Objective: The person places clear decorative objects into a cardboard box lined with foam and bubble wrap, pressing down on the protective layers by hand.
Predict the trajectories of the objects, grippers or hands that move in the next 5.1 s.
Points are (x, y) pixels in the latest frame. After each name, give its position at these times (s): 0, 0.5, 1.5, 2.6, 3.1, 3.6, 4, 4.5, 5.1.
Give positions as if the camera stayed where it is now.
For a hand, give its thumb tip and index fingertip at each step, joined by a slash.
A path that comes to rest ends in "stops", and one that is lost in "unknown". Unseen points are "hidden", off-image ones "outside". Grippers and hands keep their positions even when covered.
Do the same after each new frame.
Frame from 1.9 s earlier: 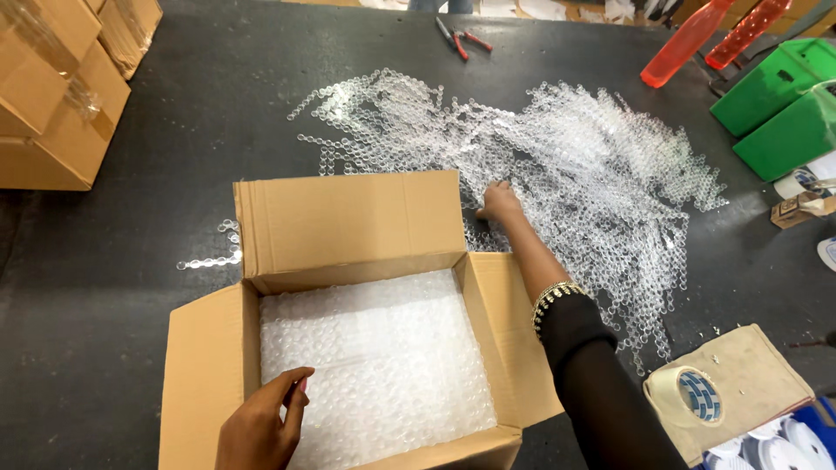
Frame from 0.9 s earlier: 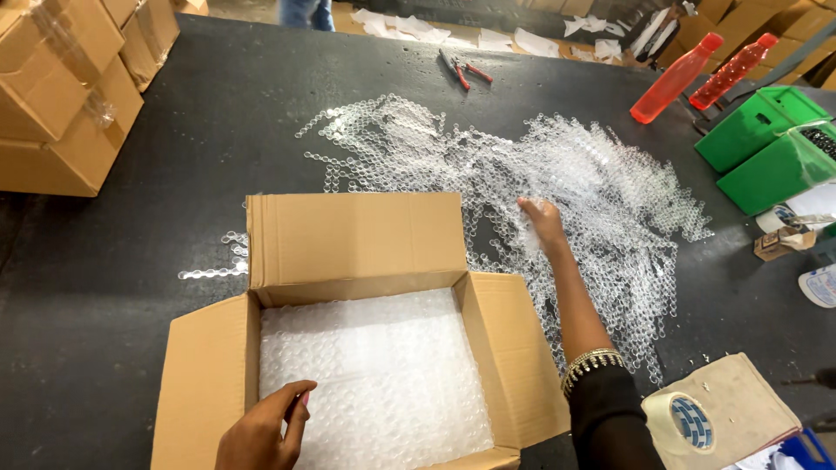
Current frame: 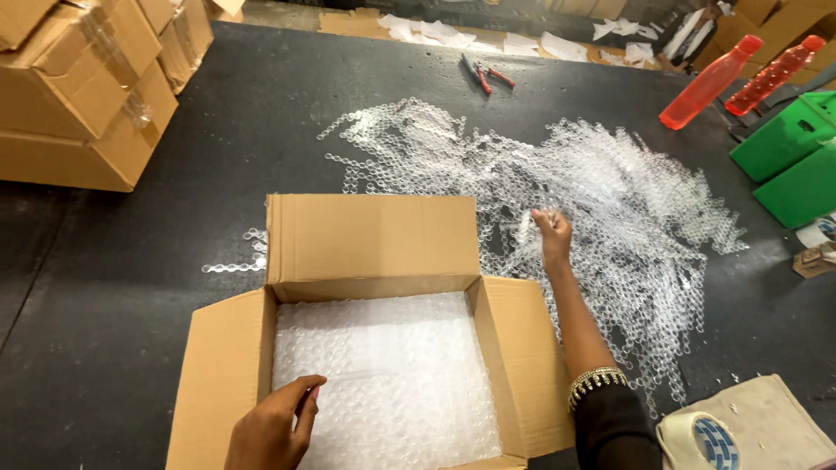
bunch of clear plastic ring strips: hidden hidden hidden hidden hidden (514, 257) (573, 250) (564, 253) (579, 254)
left hand: (314, 398)/(319, 377) (309, 405)/(316, 384) (312, 416)/(316, 400) (316, 398)/(321, 385) (318, 400)/(322, 386) (320, 395)/(325, 378) (319, 385)/(324, 372) (327, 381)/(331, 368) (328, 363)/(334, 351)
right hand: (535, 211)/(542, 222) (530, 250)/(553, 212) (511, 285)/(519, 255) (525, 276)/(522, 261) (504, 278)/(514, 259) (508, 262)/(515, 258) (564, 235)/(565, 240) (554, 242)/(552, 240) (582, 231)/(566, 240)

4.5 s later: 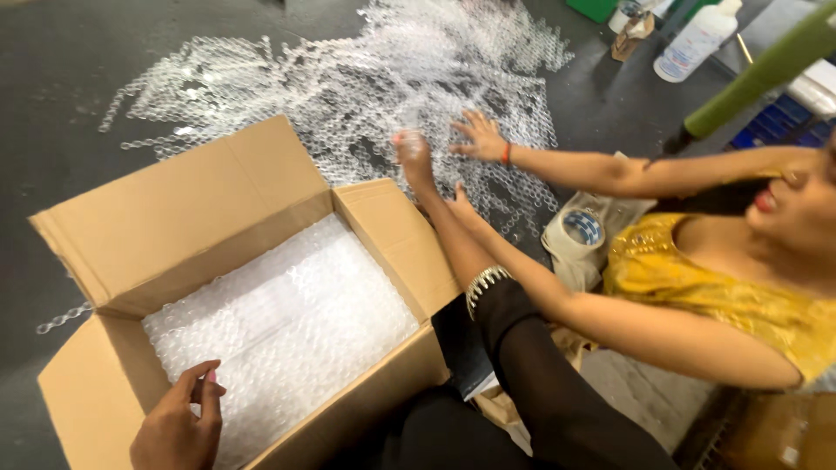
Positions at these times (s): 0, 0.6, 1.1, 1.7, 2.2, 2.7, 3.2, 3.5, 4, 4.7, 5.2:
bunch of clear plastic ring strips: (411, 144) (413, 139) (247, 266) (221, 296) (186, 305) (168, 306) (186, 299) (181, 306) (203, 315) (274, 308) (262, 315)
left hand: (215, 378)/(216, 364) (202, 362)/(208, 347) (278, 272)/(274, 249) (196, 261)/(210, 272) (183, 275)/(185, 277) (159, 285)/(178, 293) (177, 286)/(207, 289) (176, 290)/(205, 295) (209, 300)/(234, 313) (292, 295)/(298, 311) (271, 293)/(283, 306)
right hand: (397, 136)/(396, 136) (404, 115)/(397, 130) (249, 291)/(239, 271) (237, 293)/(229, 299) (258, 273)/(237, 283) (272, 286)/(254, 297) (264, 274)/(246, 291) (264, 286)/(245, 298) (274, 284)/(254, 300) (241, 292)/(239, 275) (422, 455)/(393, 394)

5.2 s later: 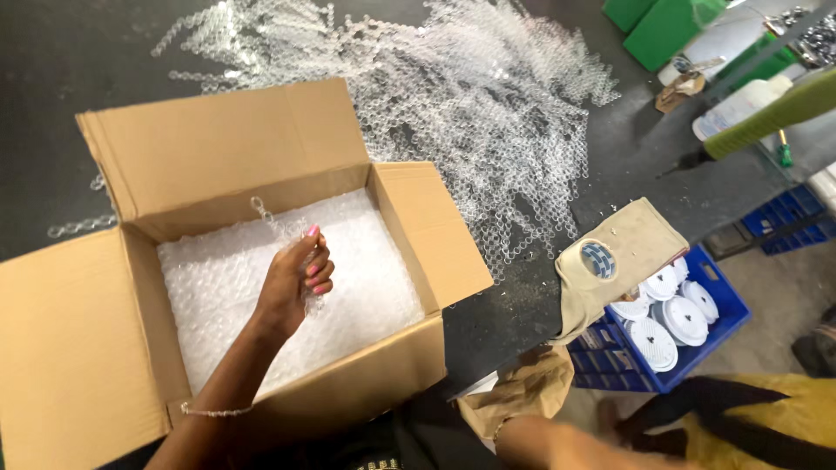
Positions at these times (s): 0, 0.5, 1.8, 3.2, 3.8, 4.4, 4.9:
bunch of clear plastic ring strips: (300, 251) (282, 247) (251, 246) (328, 291) (268, 265) (267, 231) (276, 238)
left hand: (313, 232)/(320, 248) (300, 227)/(309, 245) (228, 213)/(254, 220) (343, 260)/(352, 273) (276, 238)/(305, 233) (263, 205)/(280, 207) (243, 228)/(247, 232)
right hand: (472, 375)/(455, 318) (515, 361)/(490, 306) (364, 216)/(338, 219) (314, 236)/(297, 219) (279, 266)/(264, 247) (262, 243)/(258, 244) (263, 248)/(276, 244)

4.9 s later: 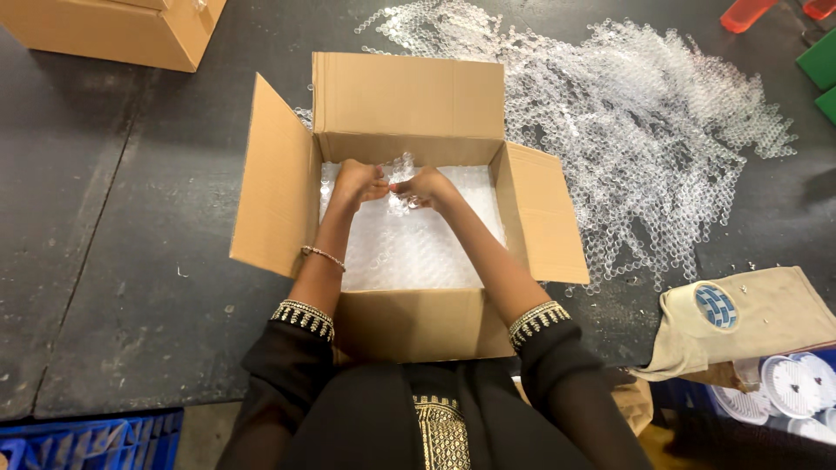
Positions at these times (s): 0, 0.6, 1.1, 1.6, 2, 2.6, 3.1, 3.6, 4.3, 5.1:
left hand: (380, 168)/(381, 174) (384, 184)/(385, 190) (383, 185)/(383, 188) (404, 190)/(402, 195) (391, 184)/(395, 179) (366, 179)/(369, 178) (364, 183)/(366, 182) (363, 188)/(362, 176) (357, 176)/(354, 168) (397, 184)/(371, 168)
right hand: (391, 187)/(400, 189) (401, 184)/(409, 190) (415, 178)/(423, 193) (415, 177)/(421, 191) (428, 175)/(426, 190) (393, 179)/(403, 187) (407, 184)/(416, 190) (424, 187)/(430, 193) (433, 179)/(433, 188) (454, 223)/(450, 232)

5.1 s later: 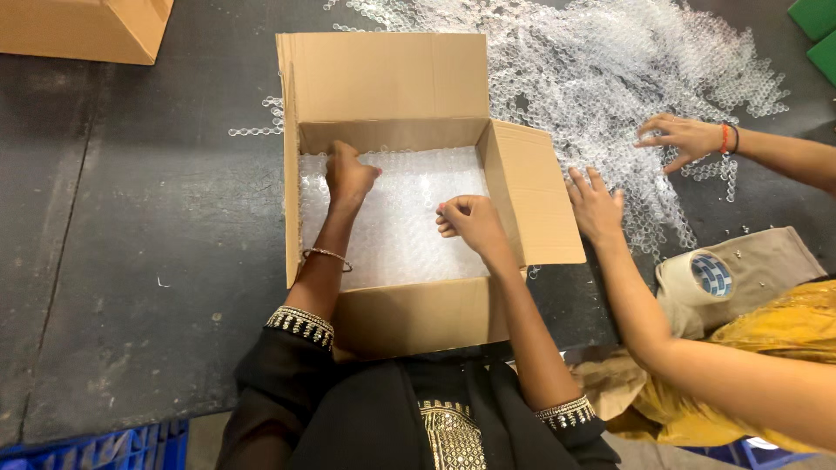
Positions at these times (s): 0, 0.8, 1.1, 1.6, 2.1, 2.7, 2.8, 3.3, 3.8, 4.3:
left hand: (380, 168)/(352, 153) (379, 148)/(367, 140) (388, 143)/(381, 142) (391, 148)/(385, 150) (386, 152)/(381, 155) (389, 154)/(383, 157) (387, 154)/(382, 157) (384, 155)/(380, 156) (381, 144)/(378, 145) (450, 208)/(427, 163)
right hand: (442, 205)/(439, 214) (518, 190)/(511, 193) (583, 242)/(578, 248) (546, 256)/(574, 246) (549, 257)/(573, 245) (569, 211)/(610, 209) (572, 204)/(599, 198) (548, 209)/(578, 189) (572, 139)/(581, 134) (647, 178)/(586, 164)

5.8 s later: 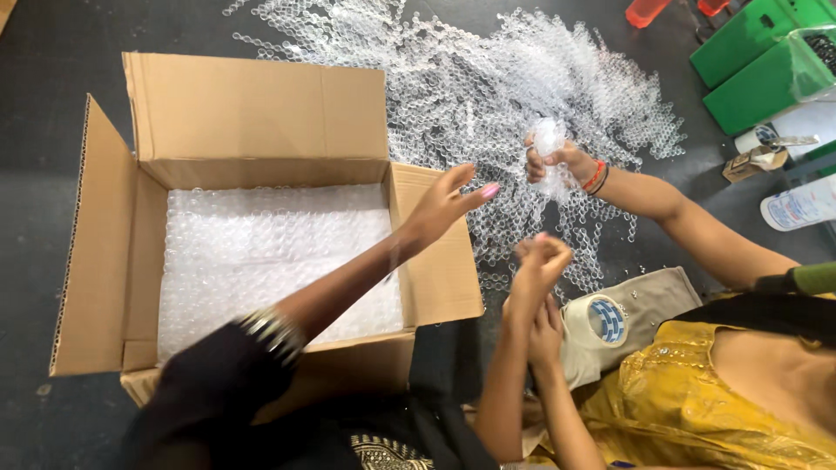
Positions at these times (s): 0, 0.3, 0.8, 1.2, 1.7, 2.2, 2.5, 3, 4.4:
thick bundle of clear plastic ring strips: (550, 157) (539, 168) (561, 171) (593, 155) (656, 133) (533, 72) (436, 110) (339, 197) (349, 250)
left hand: (483, 195)/(464, 170) (540, 146)/(520, 145) (554, 158)/(547, 161) (537, 141)/(532, 147) (536, 104)/(533, 104) (468, 45)/(462, 41) (418, 63)/(410, 75) (352, 150)/(352, 158) (341, 179)/(338, 173)
right hand: (542, 239)/(545, 240) (579, 212)/(560, 204) (555, 197)/(542, 176) (543, 199)/(534, 178) (518, 195)/(499, 182) (495, 174)/(489, 170) (500, 174)/(502, 167) (469, 229)/(467, 211) (369, 204)/(352, 177)

